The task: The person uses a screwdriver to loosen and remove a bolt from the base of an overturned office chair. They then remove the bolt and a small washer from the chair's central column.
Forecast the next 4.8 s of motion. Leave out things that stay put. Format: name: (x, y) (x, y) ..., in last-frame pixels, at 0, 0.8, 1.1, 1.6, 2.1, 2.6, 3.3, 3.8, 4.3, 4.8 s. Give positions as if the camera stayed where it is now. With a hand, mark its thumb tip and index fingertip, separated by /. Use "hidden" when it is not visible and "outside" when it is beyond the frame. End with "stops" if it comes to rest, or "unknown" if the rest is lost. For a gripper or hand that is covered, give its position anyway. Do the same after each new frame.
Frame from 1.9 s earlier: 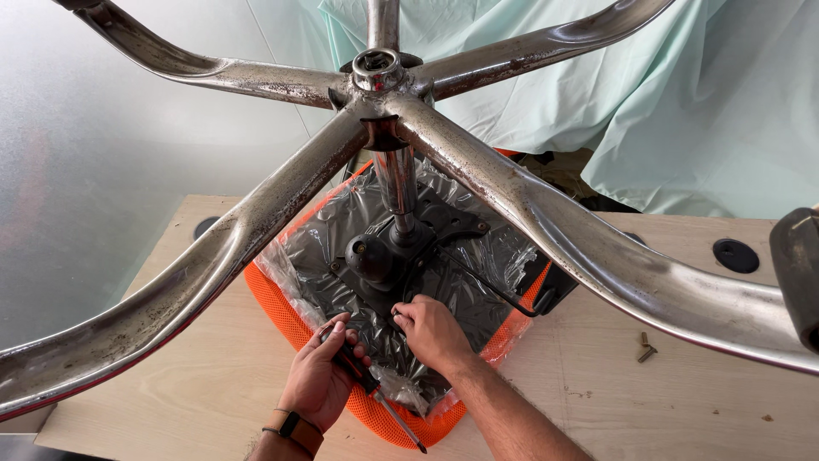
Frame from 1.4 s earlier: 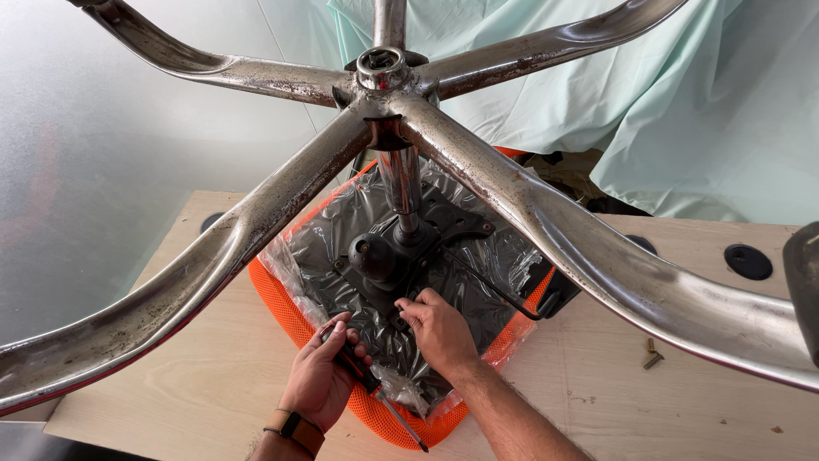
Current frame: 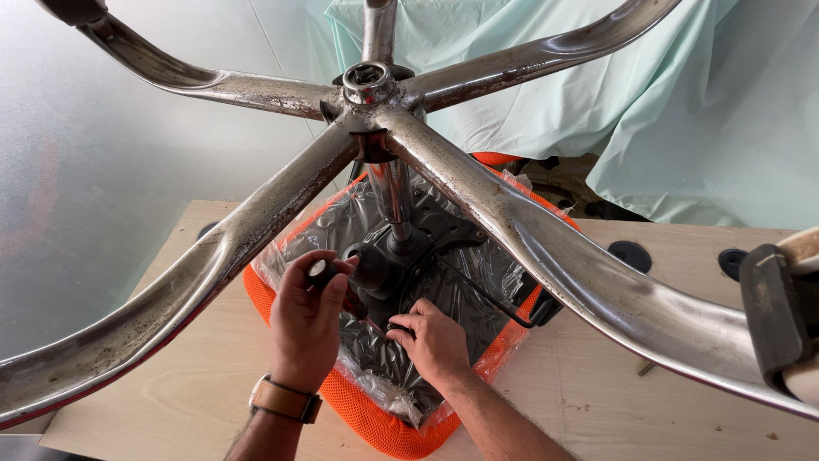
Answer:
black-handled screwdriver: (346, 295) (359, 298) (363, 294) (370, 301) (369, 297) (367, 303) (366, 300) (368, 306) (378, 311) (385, 311)
left hand: (339, 278)/(335, 256) (360, 284)/(354, 263) (365, 290)/(353, 251) (381, 294)/(373, 255) (365, 295)/(356, 267) (358, 298)/(347, 269) (362, 298)/(351, 258) (366, 301)/(369, 268) (381, 301)/(381, 269) (387, 301)/(384, 275)
right hand: (390, 335)/(396, 322) (389, 333)/(397, 322) (386, 332)/(387, 316) (374, 335)/(385, 324) (359, 320)/(377, 303) (360, 330)/(372, 306) (360, 332)/(358, 310) (363, 332)/(365, 309) (371, 335)/(382, 301) (377, 328)/(382, 310)

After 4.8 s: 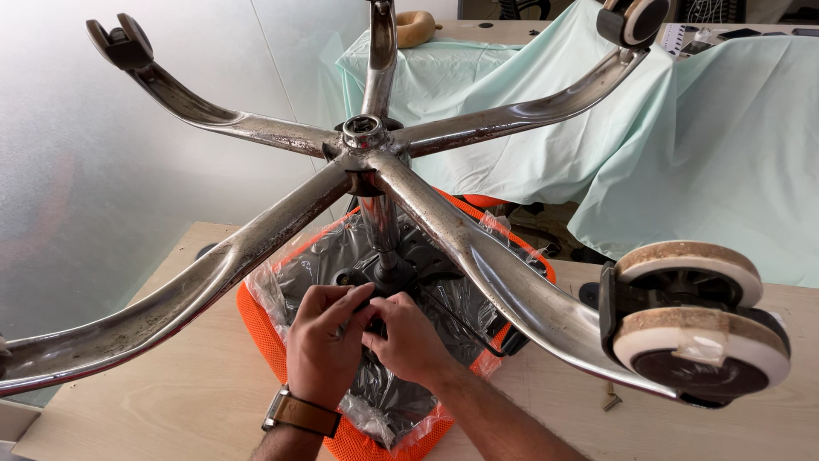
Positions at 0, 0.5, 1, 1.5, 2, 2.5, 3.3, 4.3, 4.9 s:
black-handled screwdriver: (367, 320) (362, 320) (363, 318) (364, 316) (369, 323) (363, 328) (350, 331) (366, 328) (371, 326)
left hand: (368, 309)/(367, 286) (363, 308)/(354, 279) (370, 312)/(359, 281) (372, 315)/(358, 275) (373, 322)/(367, 288) (366, 318)/(356, 287) (361, 330)/(343, 292) (371, 325)/(359, 322) (373, 321)/(367, 291)
right hand: (359, 336)/(365, 320) (355, 337)/(366, 322) (361, 335)/(366, 325) (360, 331)/(356, 320) (361, 347)/(357, 334) (356, 352)/(359, 328) (349, 355)/(345, 323) (357, 342)/(358, 331) (371, 331)/(359, 313)

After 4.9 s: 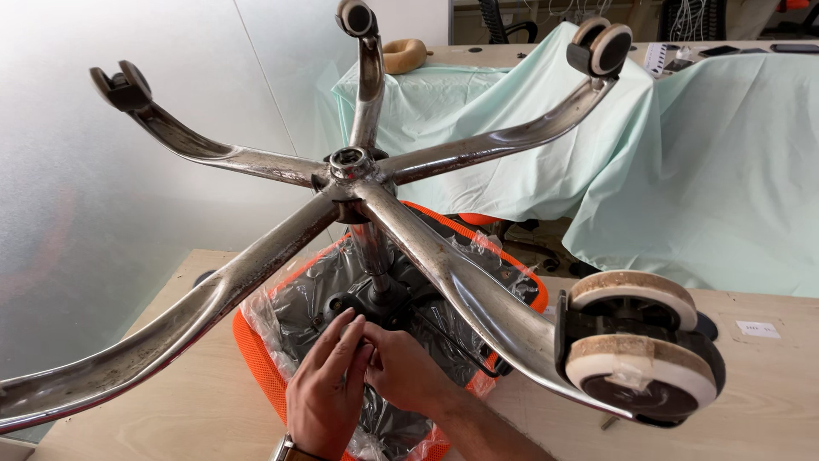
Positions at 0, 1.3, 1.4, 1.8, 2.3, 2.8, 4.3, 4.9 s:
left hand: (367, 345)/(360, 315) (359, 340)/(351, 310) (354, 341)/(349, 309) (369, 337)/(355, 308) (368, 340)/(349, 302) (363, 347)/(357, 306) (358, 349)/(347, 313) (363, 339)/(358, 308)
right hand: (366, 354)/(354, 337) (354, 364)/(351, 345) (348, 362)/(351, 354) (361, 353)/(368, 346) (356, 348)/(358, 345) (359, 359)/(362, 356) (359, 360)/(360, 346) (356, 358)/(368, 343)

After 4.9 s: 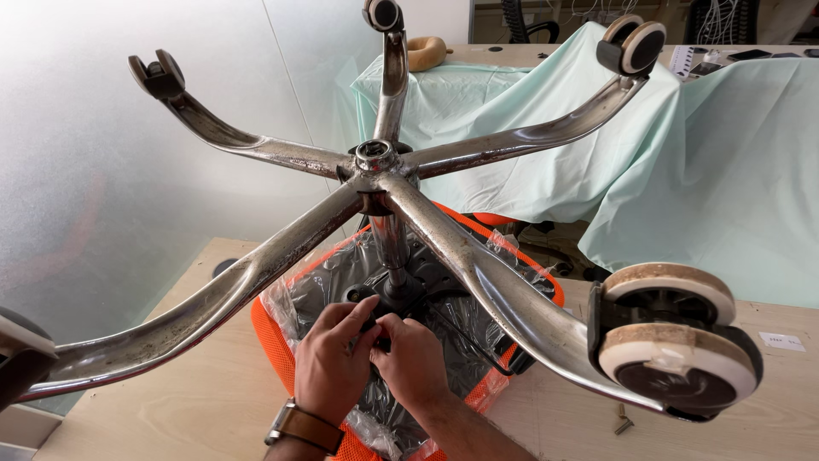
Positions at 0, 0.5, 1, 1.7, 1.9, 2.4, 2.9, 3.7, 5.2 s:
left hand: (377, 328)/(373, 298) (380, 326)/(375, 294) (380, 329)/(372, 296) (368, 320)/(371, 285) (370, 328)/(382, 288) (368, 320)/(373, 283) (372, 313)/(371, 282) (379, 319)/(376, 281) (395, 332)/(376, 287)
right hand: (368, 347)/(380, 333) (368, 344)/(371, 337) (368, 355)/(374, 342) (356, 342)/(373, 325) (361, 347)/(369, 317) (361, 338)/(378, 323) (364, 338)/(373, 325) (380, 329)/(381, 317) (377, 332)/(374, 324)

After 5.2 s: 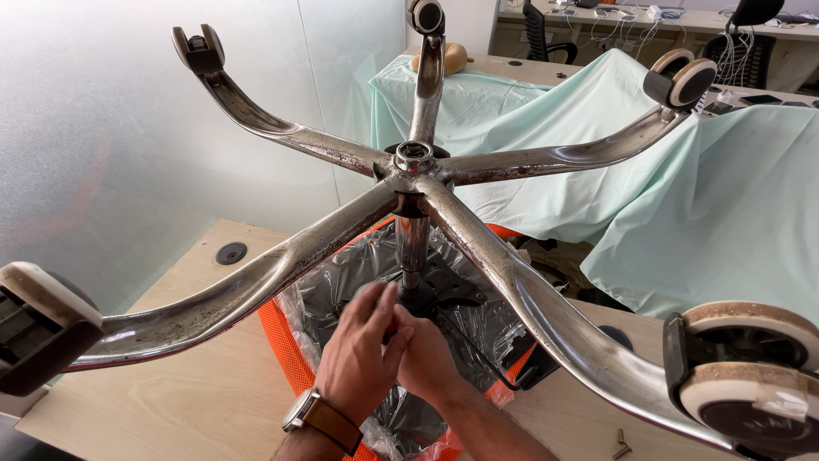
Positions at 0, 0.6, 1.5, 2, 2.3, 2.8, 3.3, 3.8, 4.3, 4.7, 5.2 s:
black-handled screwdriver: (388, 333) (384, 332) (380, 327) (392, 330) (394, 331) (390, 339) (389, 340) (379, 335) (369, 338) (376, 338) (380, 335)
left hand: (405, 329)/(391, 282) (387, 323)/(389, 282) (386, 323)/(381, 279) (399, 330)/(401, 293) (403, 335)/(406, 287) (407, 341)/(405, 298) (390, 339)/(391, 294) (388, 329)/(378, 285) (381, 338)/(366, 290) (384, 336)/(370, 291) (386, 333)/(384, 289)
right hand: (383, 327)/(381, 318) (380, 334)/(382, 333) (372, 341)/(381, 323) (389, 342)/(385, 317) (388, 346)/(389, 331) (390, 355)/(381, 333) (383, 345)/(388, 332) (377, 339)/(377, 342) (369, 353)/(369, 339) (376, 340)/(378, 336) (379, 348)/(371, 342)

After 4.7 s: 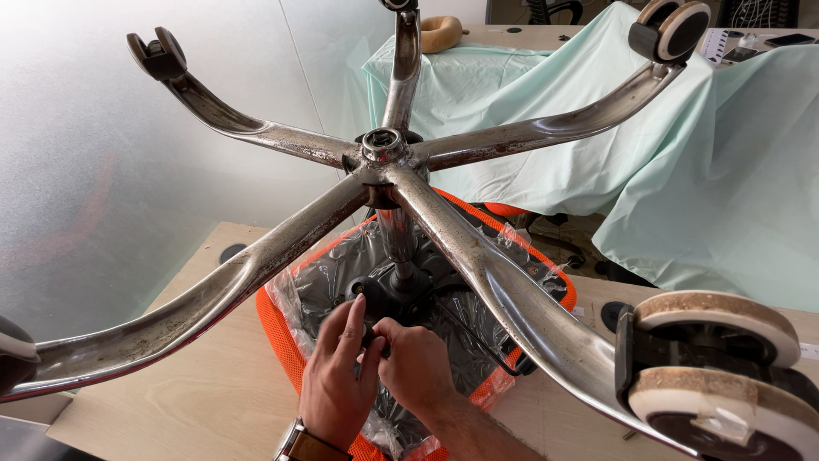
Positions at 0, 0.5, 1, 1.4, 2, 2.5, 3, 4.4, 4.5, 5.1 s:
left hand: (378, 340)/(360, 296) (381, 336)/(375, 292) (385, 333)/(371, 298) (383, 334)/(369, 292) (384, 336)/(364, 291) (383, 335)/(370, 289) (382, 337)/(381, 292) (383, 343)/(390, 302) (380, 339)/(386, 300) (374, 336)/(378, 294)
right hand: (374, 344)/(376, 339) (377, 351)/(369, 345) (375, 339)/(377, 332) (382, 344)/(379, 336) (380, 348)/(374, 339) (378, 352)/(372, 322) (379, 346)/(385, 328) (379, 352)/(388, 333) (373, 351)/(378, 324) (362, 352)/(370, 311)

